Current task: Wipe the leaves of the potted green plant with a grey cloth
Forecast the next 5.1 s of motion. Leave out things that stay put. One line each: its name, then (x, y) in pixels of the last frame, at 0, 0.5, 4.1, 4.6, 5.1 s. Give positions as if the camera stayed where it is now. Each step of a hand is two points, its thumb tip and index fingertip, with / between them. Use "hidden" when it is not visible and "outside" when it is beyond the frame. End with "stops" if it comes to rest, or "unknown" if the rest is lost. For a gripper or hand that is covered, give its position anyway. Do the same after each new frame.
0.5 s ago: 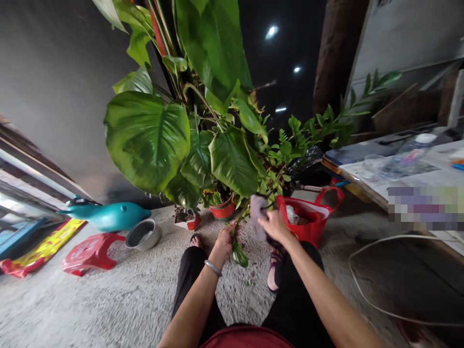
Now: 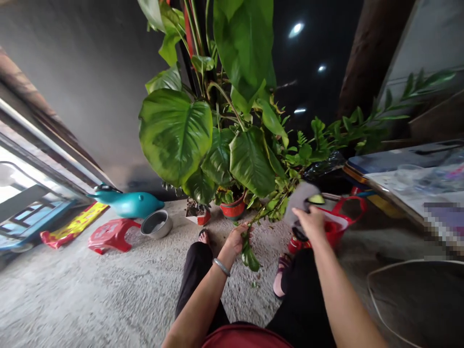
grey cloth: (302, 205) hidden hidden hidden (293, 154)

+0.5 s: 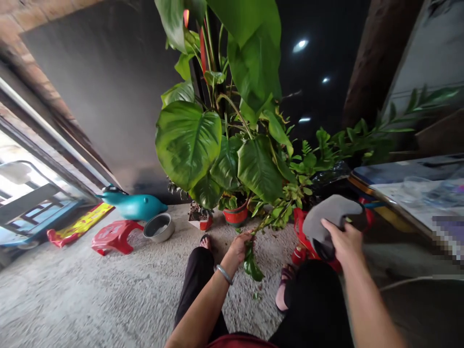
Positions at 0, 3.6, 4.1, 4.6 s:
left hand: (254, 235)/(253, 231) (262, 201)/(256, 205) (225, 199)/(219, 206) (228, 200)/(223, 208)

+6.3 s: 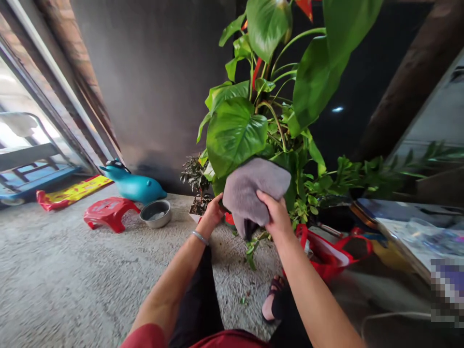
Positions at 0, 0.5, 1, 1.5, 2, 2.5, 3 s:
grey cloth: (254, 193) (262, 230) (239, 244) (227, 232) (253, 188) (298, 253) (246, 219)
right hand: (254, 193)/(258, 191) (260, 224)/(262, 223) (254, 243)/(240, 228) (242, 241)/(231, 225) (254, 206)/(254, 195) (304, 249)/(305, 247) (271, 230)/(258, 217)

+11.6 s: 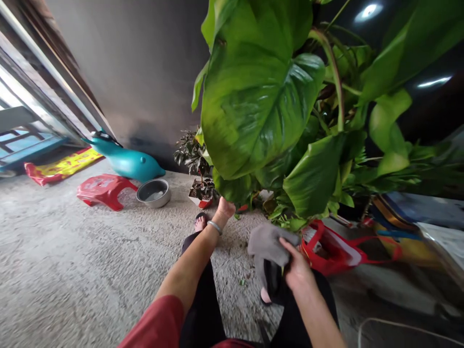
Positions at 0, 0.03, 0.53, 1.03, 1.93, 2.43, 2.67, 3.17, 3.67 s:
grey cloth: (277, 242) (276, 242) (254, 260) (283, 297) hidden (460, 243) (361, 136) outside (422, 279)
left hand: (231, 185)/(236, 183) (230, 185)/(236, 182) (229, 204)/(235, 206) (242, 210)/(249, 209) (253, 174)/(252, 178) (254, 178)/(250, 183) (262, 185)/(256, 189) (276, 186)/(265, 195) (269, 198)/(267, 191)

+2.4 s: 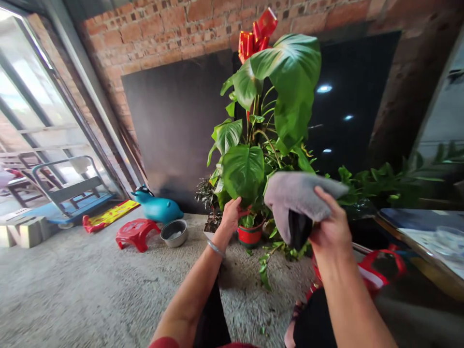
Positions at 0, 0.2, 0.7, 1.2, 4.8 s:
grey cloth: (299, 200) (260, 172) (297, 165) (315, 227) (255, 221)
left hand: (242, 197)/(241, 200) (248, 201)/(244, 203) (252, 198)/(249, 205) (256, 210)/(256, 208) (244, 212)/(244, 214)
right hand: (308, 187)/(307, 186) (265, 173)/(268, 174) (297, 168)/(298, 170) (319, 218)/(325, 214) (259, 219)/(261, 220)

